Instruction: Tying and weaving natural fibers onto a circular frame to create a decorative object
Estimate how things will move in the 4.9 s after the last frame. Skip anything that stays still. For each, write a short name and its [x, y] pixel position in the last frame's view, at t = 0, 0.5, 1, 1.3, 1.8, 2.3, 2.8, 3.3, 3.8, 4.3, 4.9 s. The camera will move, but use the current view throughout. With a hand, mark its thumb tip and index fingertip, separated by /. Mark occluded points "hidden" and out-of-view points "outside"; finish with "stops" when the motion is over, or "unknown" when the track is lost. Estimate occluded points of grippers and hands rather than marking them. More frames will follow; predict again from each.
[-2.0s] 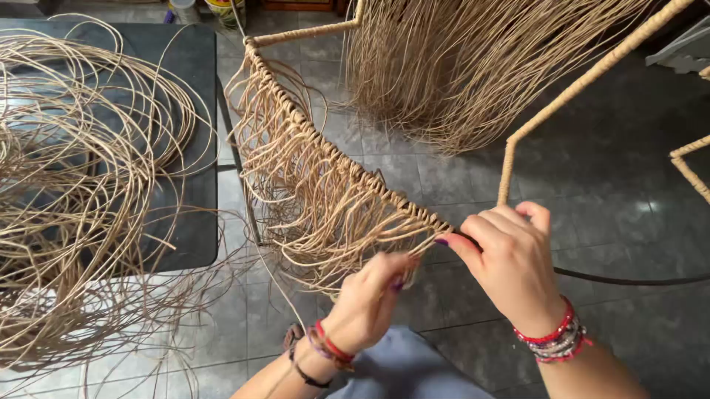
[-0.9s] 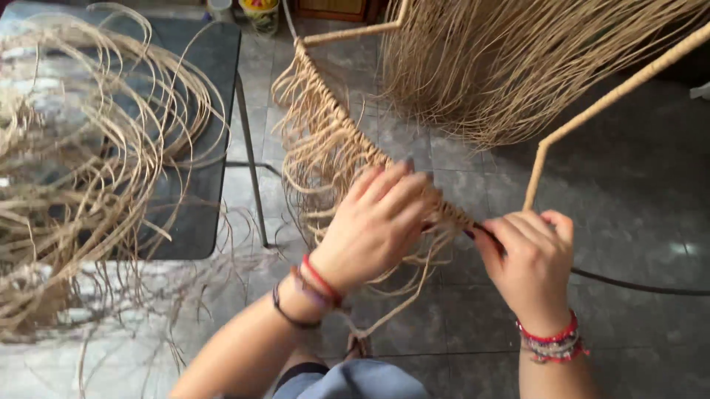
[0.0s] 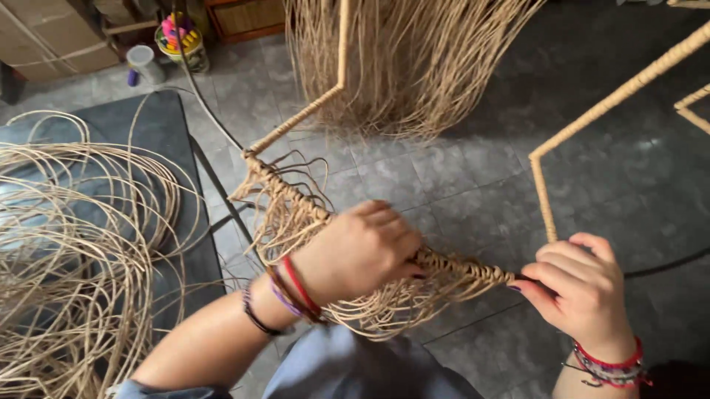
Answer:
circular metal frame with wrapped spokes and fiber fringe: [438, 260] [455, 269] [369, 245] [337, 238] [375, 233] [408, 232] [308, 212] stops
left hand: [425, 279]/[407, 248] [453, 278]/[432, 268] [502, 291]/[483, 286] [455, 289]/[446, 273] [498, 278]/[489, 276] [468, 301]/[404, 261] [374, 350]/[371, 314] outside outside outside/[46, 302] outside
right hand: [514, 274]/[531, 279] [512, 281]/[529, 284] [514, 282]/[525, 279] [502, 285]/[504, 283] [521, 275]/[528, 272] [501, 307]/[511, 274] [414, 375]/[393, 362] outside [25, 377]/[3, 350] [26, 319]/[26, 319] [78, 289]/[68, 283]

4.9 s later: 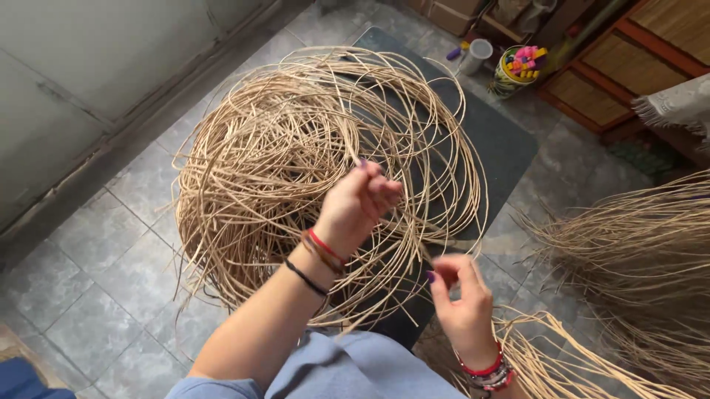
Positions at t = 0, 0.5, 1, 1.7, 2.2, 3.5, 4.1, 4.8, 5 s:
long tan fiber strand: [399, 216] [403, 227] [418, 259] [412, 260] [441, 277] outside outside outside outside
left hand: [371, 166]/[378, 174] [367, 173]/[376, 180] [398, 218]/[415, 233] [370, 206]/[391, 221] [390, 252]/[424, 261] outside outside outside outside
right hand: [435, 275]/[435, 265] [442, 293]/[434, 301] [465, 326]/[452, 313] [455, 328]/[438, 332] [455, 342]/[433, 341] outside outside outside outside

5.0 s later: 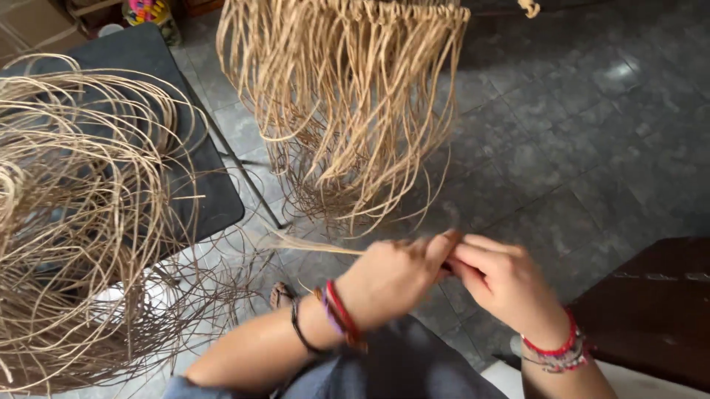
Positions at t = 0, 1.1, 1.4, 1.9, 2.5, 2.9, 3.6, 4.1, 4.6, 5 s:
long tan fiber strand: [349, 252] [466, 213] [427, 213] [424, 183] [465, 134] [461, 125] outside [489, 34] [490, 48] [493, 43]
left hand: [452, 271]/[454, 232] [451, 271]/[453, 238] [355, 226]/[357, 220] [379, 190]/[369, 195] [433, 138]/[425, 138] [430, 131]/[425, 135] [484, 75]/[492, 53] [473, 73]/[475, 85] [515, 57]/[515, 58] [487, 34]/[474, 10]
right hand: [452, 258]/[455, 272] [458, 252]/[454, 261] [494, 218]/[488, 223] [466, 189]/[466, 192] [495, 135]/[500, 151] [502, 125]/[497, 127] outside [523, 51]/[517, 12] [499, 102]/[489, 92] [505, 72]/[497, 66]

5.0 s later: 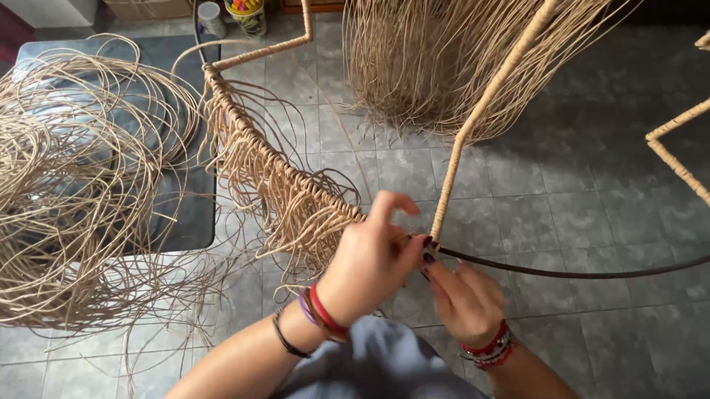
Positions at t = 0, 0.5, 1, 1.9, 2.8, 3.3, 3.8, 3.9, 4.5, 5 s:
long tan fiber strand: [427, 249] [422, 245] [383, 280] [357, 275] [326, 251] [283, 293] [358, 65] [373, 46] [338, 37] [325, 232]
left hand: [420, 242]/[413, 216] [409, 286]/[404, 256] [285, 247]/[270, 251] [204, 224]/[216, 210] [197, 228]/[207, 189] [305, 257]/[343, 259] [326, 140]/[308, 177] [333, 122]/[316, 159] [313, 105]/[310, 147] [260, 259]/[279, 297]
right hand: [432, 279]/[430, 266] [422, 262]/[414, 267] [410, 263]/[417, 276] [396, 264]/[392, 269] [376, 259]/[370, 256] [355, 242]/[352, 258] [362, 252]/[358, 239] [365, 254]/[356, 243] [358, 263]/[348, 266] [329, 289]/[331, 271]

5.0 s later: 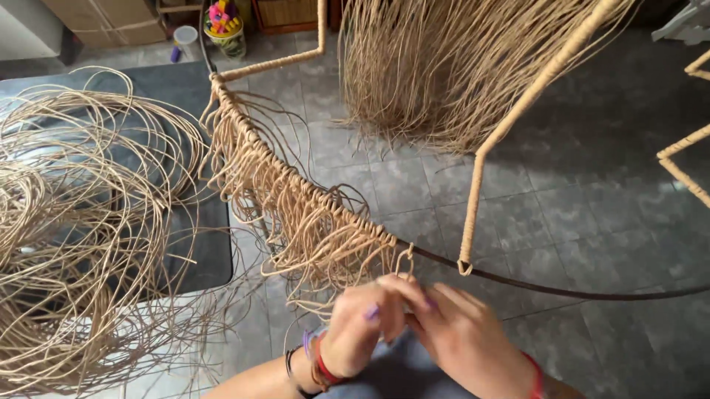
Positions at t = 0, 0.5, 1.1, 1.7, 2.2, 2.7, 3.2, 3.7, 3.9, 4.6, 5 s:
circular metal frame with wrapped spokes and fiber fringe: [338, 208] [328, 212] [368, 188] [90, 132] stops
long tan fiber strand: [405, 264] [380, 265] [390, 241] hidden hidden hidden hidden hidden hidden hidden hidden
long tan fiber strand: hidden hidden hidden hidden hidden outside outside [3, 275] [24, 269] [100, 209] [93, 211]
left hand: [373, 306]/[385, 341] [351, 305]/[364, 325] [423, 259]/[440, 241] [235, 356]/[250, 338] outside/[3, 368] outside outside [7, 333]/[8, 331] [6, 297]/[45, 283] [86, 207]/[111, 213] [99, 198]/[120, 208]
right hand: [406, 321]/[407, 302] [419, 252]/[412, 255] [448, 237]/[443, 211] [290, 365]/[268, 332] [51, 382]/[14, 360] outside outside outside [34, 282]/[48, 299] [148, 232]/[148, 221] [171, 226]/[157, 203]

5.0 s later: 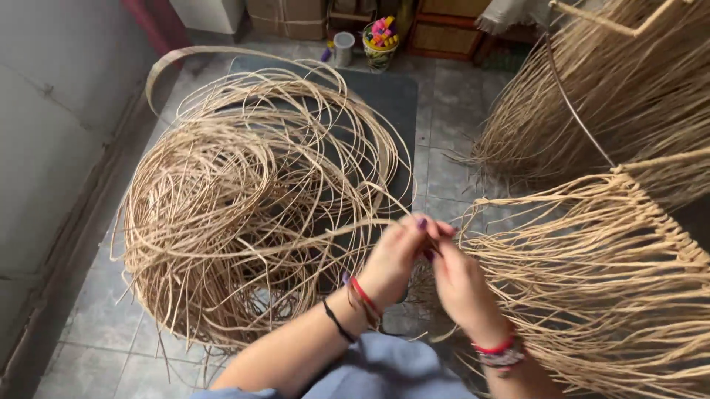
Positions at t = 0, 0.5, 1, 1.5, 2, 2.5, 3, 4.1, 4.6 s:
long tan fiber strand: [383, 223] [390, 210] [407, 209] [413, 230] [395, 241] [384, 217] [357, 201] [311, 180] [352, 204]
left hand: [422, 221]/[435, 235] [429, 218]/[438, 239] [436, 223]/[452, 248] [377, 185]/[392, 205] [367, 198]/[388, 192] [352, 191]/[391, 188] [359, 208]/[381, 193] [273, 209]/[273, 207] [320, 211]/[341, 188]
right hand: [437, 256]/[427, 229] [441, 262]/[437, 228] [449, 272]/[442, 247] [444, 269]/[437, 274] [419, 268]/[411, 264] [406, 247]/[401, 252] [377, 216]/[367, 210] [384, 187]/[365, 186] [380, 230]/[365, 230]

